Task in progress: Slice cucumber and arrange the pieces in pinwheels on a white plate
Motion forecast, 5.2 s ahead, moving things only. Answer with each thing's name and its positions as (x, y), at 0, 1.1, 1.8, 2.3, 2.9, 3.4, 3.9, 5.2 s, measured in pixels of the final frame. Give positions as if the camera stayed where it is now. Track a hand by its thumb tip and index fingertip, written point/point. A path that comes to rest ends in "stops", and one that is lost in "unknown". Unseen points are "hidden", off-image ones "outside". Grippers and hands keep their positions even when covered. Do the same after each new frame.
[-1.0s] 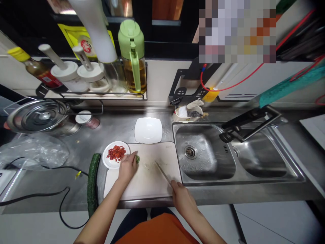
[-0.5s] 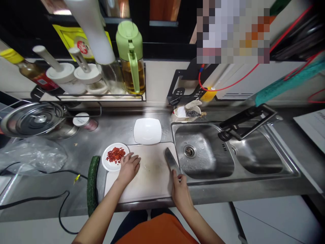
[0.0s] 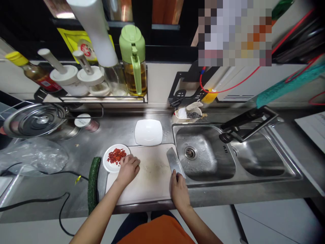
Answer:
white square plate: (148, 132) (154, 154) (156, 169) stops
thin cucumber slice: hidden hidden hidden hidden hidden hidden (138, 160) (146, 166)
left hand: (138, 165)/(141, 163) (141, 165)/(138, 165) (143, 180)/(140, 179) (132, 166)/(132, 165) (132, 161)/(131, 164) (133, 159)/(132, 162) (136, 159)/(136, 165) (145, 166)/(142, 165)
right hand: (178, 184)/(173, 170) (172, 163)/(170, 155) (174, 178)/(172, 170) (174, 177)/(172, 168) (173, 177)/(168, 171) (171, 176)/(166, 172) (163, 173)/(159, 171) (148, 167)/(147, 167)

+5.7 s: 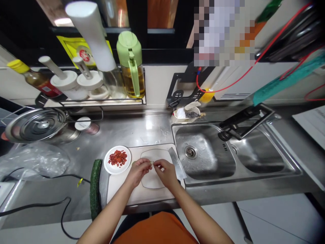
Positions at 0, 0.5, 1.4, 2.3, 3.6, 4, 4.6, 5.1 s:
thin cucumber slice: (152, 163) (155, 162) (156, 154) stops
left hand: (151, 163)/(149, 161) (155, 162)/(153, 160) (153, 154)/(157, 153) (152, 159)/(155, 153) (135, 167)/(133, 163) (135, 166)/(134, 164) (135, 167)/(137, 164) (135, 163)/(136, 162)
right hand: (157, 166)/(153, 166) (159, 163)/(156, 163) (159, 158)/(159, 154) (160, 164)/(156, 157) (162, 169)/(157, 163) (160, 171)/(155, 166) (158, 171)/(154, 168) (154, 168)/(150, 166)

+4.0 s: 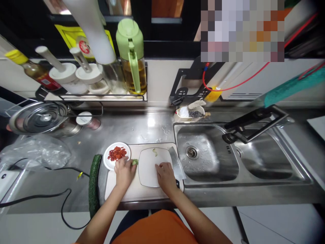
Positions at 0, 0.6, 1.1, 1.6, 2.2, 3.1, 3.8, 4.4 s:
thin cucumber slice: hidden hidden (134, 161) (151, 162) (152, 162) (155, 152) stops
left hand: (134, 164)/(133, 161) (134, 164)/(136, 161) (133, 160)/(135, 159) (150, 161)/(152, 159) (152, 160)/(152, 158) (152, 154)/(154, 152) (152, 155)/(154, 153) (149, 155)/(151, 153)
right hand: (159, 170)/(154, 165) (156, 170)/(153, 167) (153, 166)/(149, 164) (152, 160)/(153, 162) (155, 164)/(153, 164) (159, 150)/(156, 151) (157, 149)/(157, 150) (160, 151)/(158, 152)

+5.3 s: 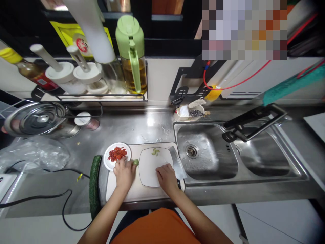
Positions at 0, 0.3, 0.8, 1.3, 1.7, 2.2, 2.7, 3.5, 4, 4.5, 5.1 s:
thin cucumber slice: hidden (135, 163) (151, 167) (155, 169) (163, 166) (167, 165) (168, 164) stops
left hand: (134, 164)/(133, 161) (136, 165)/(134, 166) (153, 167)/(149, 168) (155, 170)/(154, 169) (163, 168)/(163, 165) (164, 166)/(166, 166) (165, 165)/(166, 164) (166, 167)/(167, 166) (165, 168)/(167, 166) (135, 164)/(135, 161) (136, 164)/(135, 165)
right hand: (159, 171)/(156, 172) (157, 171)/(153, 172) (153, 165)/(152, 166) (157, 167)/(156, 168) (167, 165)/(165, 165) (172, 162)/(170, 164) (173, 162)/(171, 162) (173, 170)/(170, 162) (172, 169)/(170, 163) (169, 170)/(166, 168) (166, 172)/(163, 172)

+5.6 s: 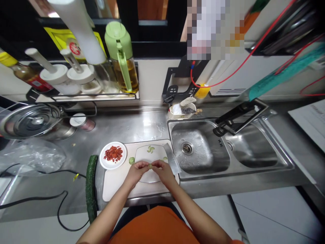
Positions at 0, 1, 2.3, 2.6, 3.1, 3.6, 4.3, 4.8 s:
thin cucumber slice: (150, 166) (164, 161) stops
left hand: (152, 165)/(150, 165) (162, 160)/(162, 157) (161, 157)/(162, 156) (161, 157)/(162, 157) (161, 157)/(162, 158) (160, 157)/(162, 157) (129, 160)/(131, 158) (128, 161)/(130, 161)
right hand: (152, 165)/(151, 166) (168, 163)/(166, 164) (168, 161)/(167, 163) (167, 162)/(166, 164) (167, 162)/(166, 164) (168, 163)/(166, 165) (158, 171)/(157, 172) (157, 170)/(154, 172)

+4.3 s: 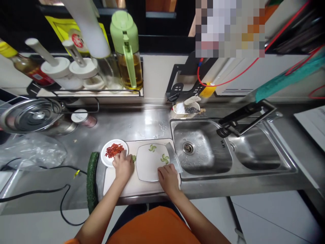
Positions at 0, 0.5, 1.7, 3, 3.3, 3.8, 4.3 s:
thin cucumber slice: hidden (133, 158) (154, 172) (152, 174) (152, 174) (154, 177) (154, 177)
left hand: (131, 159)/(132, 157) (130, 159)/(131, 159) (151, 172)/(154, 172) (148, 179)/(154, 174) (149, 178)/(155, 175) (153, 167)/(154, 163) (160, 162)/(160, 161)
right hand: (160, 170)/(158, 171) (158, 169)/(156, 171) (156, 174)/(156, 174) (155, 182)/(152, 176) (156, 180)/(152, 176) (165, 171)/(161, 170) (167, 171)/(163, 171)

